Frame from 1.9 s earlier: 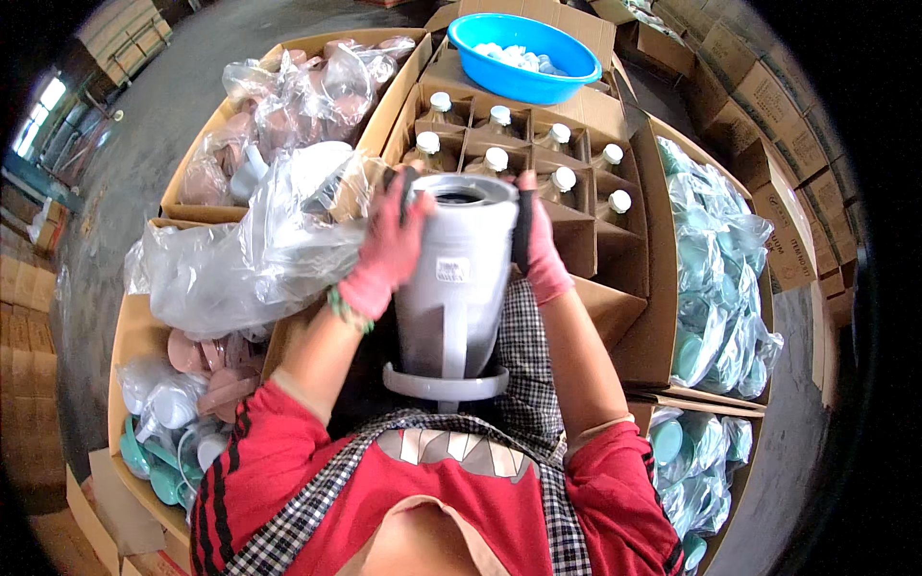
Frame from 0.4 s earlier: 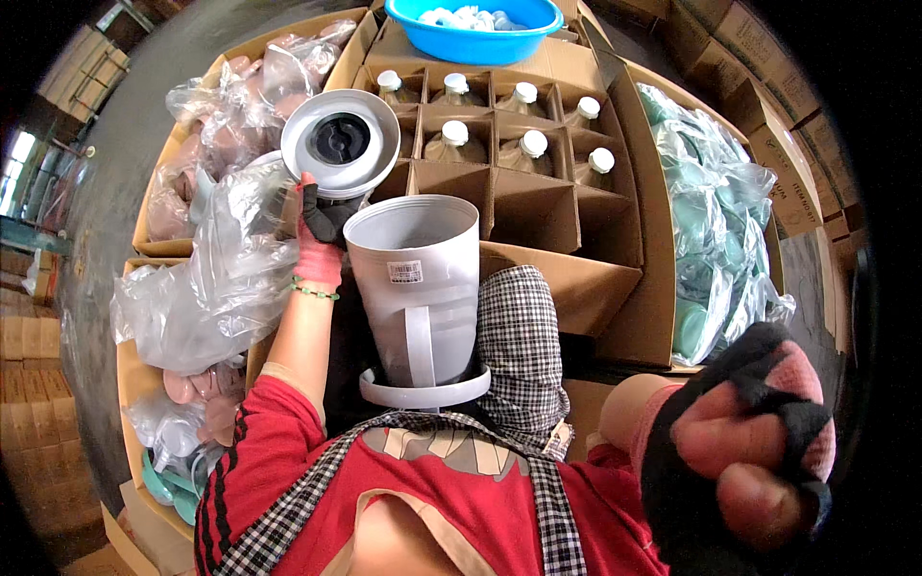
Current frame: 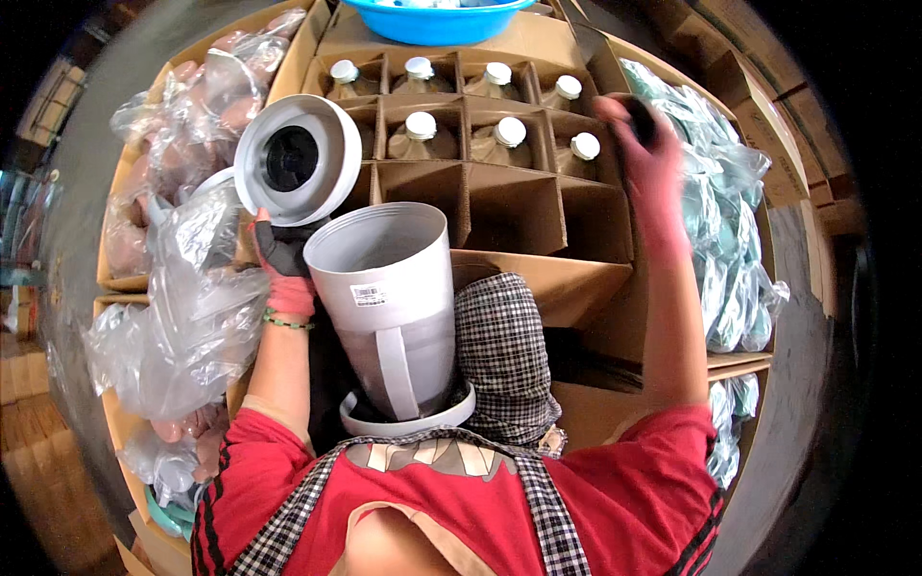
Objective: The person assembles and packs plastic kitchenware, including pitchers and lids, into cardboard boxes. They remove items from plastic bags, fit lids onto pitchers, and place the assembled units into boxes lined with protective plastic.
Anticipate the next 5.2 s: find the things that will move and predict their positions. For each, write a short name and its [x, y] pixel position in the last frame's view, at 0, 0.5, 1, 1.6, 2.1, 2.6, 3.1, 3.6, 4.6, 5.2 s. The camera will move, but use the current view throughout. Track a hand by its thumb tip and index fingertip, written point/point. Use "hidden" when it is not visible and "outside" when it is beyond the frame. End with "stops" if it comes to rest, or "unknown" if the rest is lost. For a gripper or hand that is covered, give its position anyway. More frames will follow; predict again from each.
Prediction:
grey thermos jug body: [389, 314] [389, 314] [389, 314] [389, 314] [389, 314] [389, 314] [389, 314] [407, 326] [402, 332] [402, 318]
round grey base cap with black center: [295, 158] [309, 157] [285, 160] [189, 233] [240, 218] [235, 324] [249, 287] [388, 212] [377, 226] [385, 212]
silver glass vacuum liner: [579, 157] [581, 161] [601, 134] [345, 68] [397, 151] [382, 257] [402, 256] hidden hidden hidden
left hand: [261, 209]/[289, 188] [271, 208]/[287, 187] [260, 211]/[278, 187] [185, 180]/[224, 127] [259, 187]/[276, 174] [239, 257]/[275, 232] [223, 247]/[253, 211] [345, 258]/[320, 187] [310, 247]/[332, 209] [310, 172]/[361, 174]
right hand: [621, 133]/[625, 119] [572, 157]/[589, 131] [650, 110]/[668, 93] [527, 153]/[525, 126] [461, 148]/[435, 152] [435, 266]/[391, 222] [388, 201]/[397, 177] [465, 169]/[438, 151] [445, 217]/[445, 198] [467, 165]/[433, 176]

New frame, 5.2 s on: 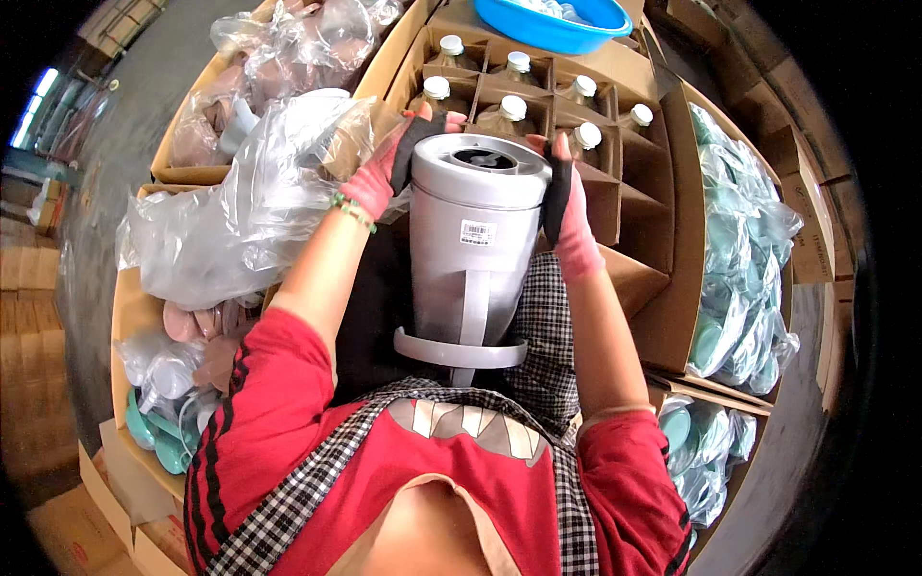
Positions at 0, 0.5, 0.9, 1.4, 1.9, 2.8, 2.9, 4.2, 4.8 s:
grey thermos jug body: [471, 264] [468, 266] [464, 269] [477, 275] [458, 276] [468, 280] [464, 282] [457, 284] [460, 271]
round grey base cap with black center: [483, 163] [476, 167] [473, 171] [492, 179] [463, 176] [491, 188] [490, 193] [503, 216] [498, 196]
left hand: [430, 105]/[469, 125] [407, 106]/[445, 125] [427, 129]/[449, 142] [437, 140]/[457, 144] [398, 132]/[421, 139] [450, 164]/[454, 144] [442, 157]/[460, 143] [433, 165]/[475, 180] [382, 191]/[372, 179]
right hand: [564, 142]/[526, 148] [556, 147]/[524, 141] [556, 165]/[535, 159] [577, 144]/[535, 150] [542, 179]/[528, 168] [556, 161]/[532, 156] [546, 177]/[529, 162] [535, 219]/[517, 214] [508, 186]/[519, 184]

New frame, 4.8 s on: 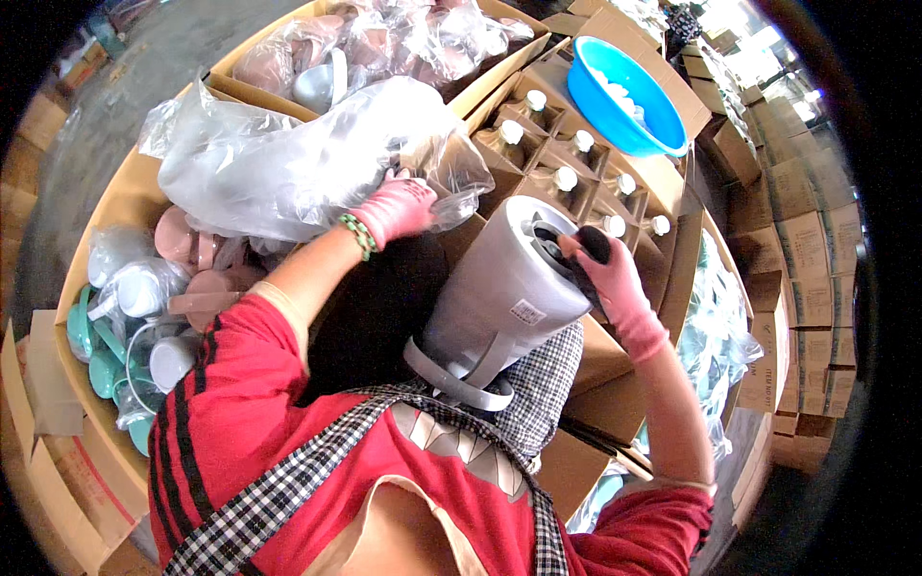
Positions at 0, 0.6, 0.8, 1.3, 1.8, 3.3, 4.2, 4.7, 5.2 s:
grey thermos jug body: [497, 300] [518, 339] stops
round grey base cap with black center: [553, 251] [557, 241] [559, 238] [563, 228] [563, 228] [563, 228] [563, 228] [563, 228] hidden
clear plastic bag: [317, 161] [475, 202] [460, 183] [475, 245] [533, 285] [430, 296] [559, 97] [459, 73] [502, 154]
left hand: [438, 200]/[431, 185] [436, 202]/[461, 182] [520, 96]/[537, 76] [434, 316]/[460, 272] [209, 291]/[192, 244] [312, 9]/outside [488, 127]/[456, 40] [485, 85]/[474, 50] [460, 208]/[446, 203]
right hand: [569, 247]/[573, 248] [576, 332]/[570, 292] [618, 256]/[623, 237] [651, 271]/[675, 251] [756, 268]/[743, 240] [539, 427]/[565, 360] [619, 222]/[625, 201] [612, 219]/[616, 217] [549, 323]/[548, 316]

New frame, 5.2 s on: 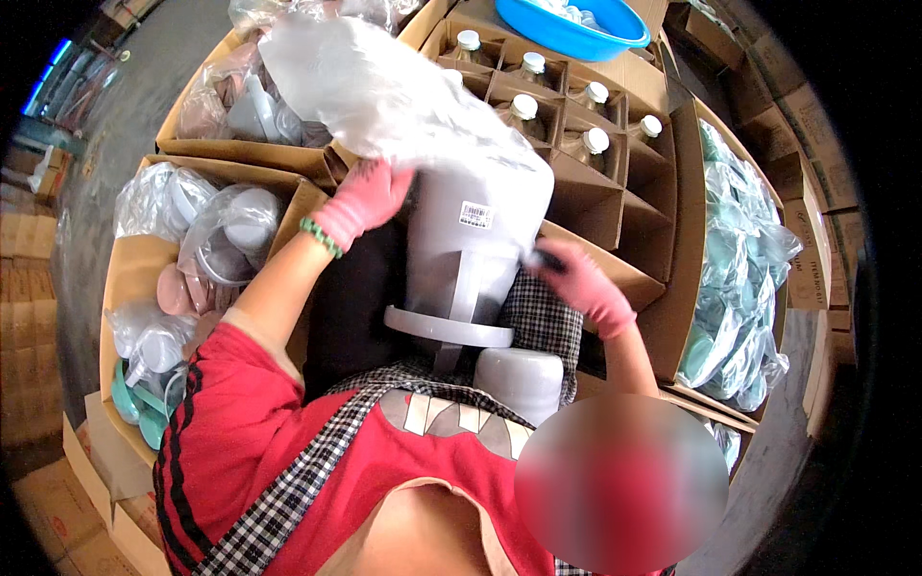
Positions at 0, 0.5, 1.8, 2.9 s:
grey thermos jug body: [464, 252] [464, 252] [617, 92] [428, 283]
clear plastic bag: [403, 108] [408, 169] [559, 236] [373, 337]
grey plastic cup lid: [519, 383] [519, 383] [369, 301] [283, 163]
left hand: [405, 175]/[395, 174] [374, 334]/[391, 303] [350, 296]/[366, 263] [262, 247]/[223, 236]
right hand: [536, 264]/[534, 257] [451, 297]/[439, 287] [742, 229]/[735, 199] [512, 327]/[535, 274]

